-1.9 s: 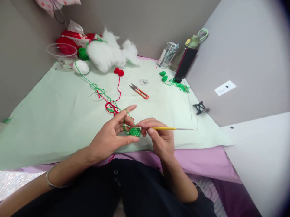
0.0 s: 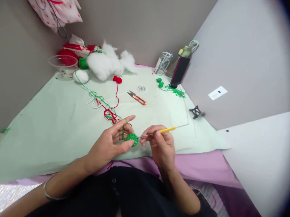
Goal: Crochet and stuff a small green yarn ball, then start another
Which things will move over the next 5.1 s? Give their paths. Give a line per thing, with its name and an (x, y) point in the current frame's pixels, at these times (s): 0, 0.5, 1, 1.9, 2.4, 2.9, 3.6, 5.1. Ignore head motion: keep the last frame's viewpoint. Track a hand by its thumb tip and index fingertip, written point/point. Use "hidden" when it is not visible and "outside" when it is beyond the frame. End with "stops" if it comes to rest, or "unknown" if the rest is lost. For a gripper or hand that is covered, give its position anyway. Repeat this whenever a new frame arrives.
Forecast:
small green crocheted ball: (132, 140) (160, 143) (151, 130) (138, 132) (138, 132) (140, 132) (138, 137) (139, 135)
yellow-handled crochet hook: (166, 130) (169, 126) (169, 117) (163, 141) (168, 138) (169, 141) (169, 140) (153, 168)
long green yarn strand: (105, 105) (102, 112) (113, 109) (100, 103) (100, 104) stops
left hand: (136, 141)/(134, 117) (87, 87)/(94, 93) (88, 97)/(113, 84) (141, 131)/(141, 112) (143, 135)/(141, 115) (140, 128)/(143, 116) (144, 142)/(145, 123) (137, 131)/(142, 120)
right hand: (154, 132)/(147, 134) (165, 127)/(158, 132) (159, 117)/(153, 120) (145, 134)/(140, 129) (151, 129)/(147, 127) (150, 132)/(146, 128) (150, 135)/(142, 131) (145, 144)/(135, 144)

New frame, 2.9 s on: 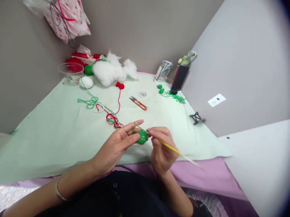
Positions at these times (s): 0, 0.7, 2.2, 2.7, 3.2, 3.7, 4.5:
small green crocheted ball: (142, 137) (140, 141) (140, 140) (137, 140) (139, 140) (135, 138) (135, 143)
yellow-handled crochet hook: (169, 146) (169, 145) (153, 173) (177, 145) (167, 150) (172, 137) (166, 133)
left hand: (142, 133)/(144, 121) (146, 147)/(146, 128) (139, 136)/(143, 126) (142, 144)/(143, 124) (142, 144)/(141, 123) (136, 138)/(141, 127) (143, 151)/(144, 125)
right hand: (151, 137)/(147, 133) (151, 139)/(144, 136) (146, 149)/(137, 148) (158, 140)/(152, 138) (149, 141)/(144, 137) (163, 134)/(157, 135) (158, 134)/(151, 138)

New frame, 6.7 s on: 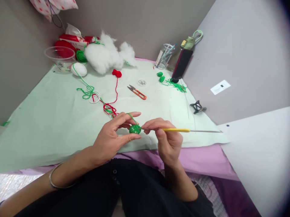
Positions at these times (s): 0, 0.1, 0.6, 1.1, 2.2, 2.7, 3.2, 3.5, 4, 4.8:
small green crocheted ball: (135, 130) (135, 130) (136, 131) (136, 132) (134, 129) (134, 131) (130, 133) (127, 132) (134, 131) (135, 132)
yellow-handled crochet hook: (176, 130) (177, 129) (178, 125) (178, 126) (156, 165) (172, 149) (172, 128) (168, 126) (167, 130) (172, 136)
left hand: (142, 135)/(142, 117) (142, 135)/(142, 119) (143, 137)/(142, 123) (142, 137)/(142, 122) (139, 130)/(137, 114) (138, 132)/(138, 112) (133, 125)/(138, 113) (131, 123)/(140, 118) (140, 137)/(138, 110) (140, 137)/(138, 112)
right hand: (157, 128)/(149, 128) (158, 128)/(150, 128) (163, 125)/(155, 127) (161, 127)/(153, 128) (142, 140)/(136, 136) (151, 138)/(146, 132) (158, 127)/(151, 127) (158, 126)/(152, 127) (152, 127)/(146, 126) (155, 131)/(149, 131)

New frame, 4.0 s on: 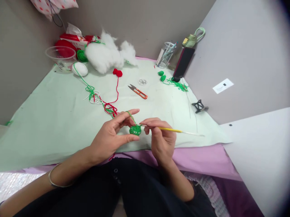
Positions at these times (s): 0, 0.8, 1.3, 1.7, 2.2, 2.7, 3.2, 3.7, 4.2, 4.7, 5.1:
small green crocheted ball: (135, 130) (136, 131) (139, 129) (133, 129) (135, 130) (137, 127) (136, 128) (130, 123) (132, 125) (133, 127) (130, 128)
yellow-handled crochet hook: (169, 130) (174, 136) (156, 161) (173, 138) (165, 126) (156, 142) (162, 125) (175, 126) (163, 125) (153, 136) (167, 118)
long green yarn strand: (103, 102) (103, 102) (103, 102) (102, 101) (104, 102) (102, 101) (97, 98) (94, 97) (95, 98) stops
left hand: (141, 137)/(139, 110) (141, 137)/(139, 112) (141, 132)/(141, 114) (136, 130)/(139, 114) (136, 127)/(141, 116) (140, 128)/(138, 109) (137, 127)/(140, 111) (136, 117)/(142, 112) (138, 118)/(140, 107) (140, 117)/(138, 105) (138, 120)/(140, 107)
right hand: (154, 127)/(147, 125) (157, 131)/(150, 130) (143, 137)/(139, 135) (156, 131)/(151, 129) (154, 126)/(148, 125) (143, 128)/(137, 122) (149, 120)/(143, 118) (155, 121)/(149, 118) (144, 120)/(137, 116) (140, 123)/(133, 118) (154, 118)/(145, 118)

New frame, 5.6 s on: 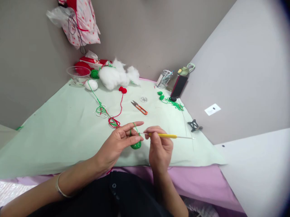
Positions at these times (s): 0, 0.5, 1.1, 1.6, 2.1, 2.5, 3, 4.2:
small green crocheted ball: (136, 144) (135, 142) (134, 144) (136, 144) (130, 144) (130, 144) (132, 142) (102, 96)
yellow-handled crochet hook: (166, 136) (159, 148) (149, 152) (161, 144) (169, 135) (172, 138) (161, 138) (93, 101)
long green yarn strand: (107, 114) (108, 114) (108, 114) (108, 114) (108, 114) (108, 115) (107, 114) (107, 105)
left hand: (143, 134)/(143, 122) (140, 131)/(142, 124) (142, 131)/(143, 123) (144, 133)/(143, 122) (142, 132)/(143, 123) (142, 135)/(144, 124) (143, 129)/(143, 118) (101, 72)/(98, 81)
right hand: (153, 132)/(147, 132) (148, 136)/(142, 132) (144, 137)/(140, 132) (146, 136)/(141, 132) (159, 132)/(152, 133) (157, 134)/(153, 133) (146, 132)/(140, 129) (145, 103)/(141, 107)

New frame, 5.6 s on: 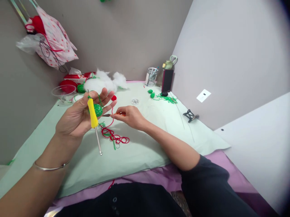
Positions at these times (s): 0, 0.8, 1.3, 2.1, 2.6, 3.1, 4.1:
small green crocheted ball: (97, 110) (111, 120) (114, 122) (114, 125) (114, 127) (119, 116) (117, 117)
yellow-handled crochet hook: (93, 116) (119, 111) (124, 107) (128, 109) (127, 105) (138, 103) (139, 102)
orange thread snips: (111, 115) hidden hidden hidden hidden (130, 115) (130, 115)
long green yarn strand: (104, 127) (85, 120) stops
left hand: (92, 90)/(91, 96) (119, 111)/(119, 110) (120, 113)/(115, 113) (120, 115)/(121, 115) (123, 121)/(120, 126) (120, 115)/(124, 112) (119, 113)/(124, 115)
right hand: (110, 115)/(117, 119) (117, 113)/(120, 118) (122, 107)/(124, 111) (120, 112)/(124, 118) (119, 105)/(129, 113) (131, 96)/(136, 104) (132, 96)/(137, 103)

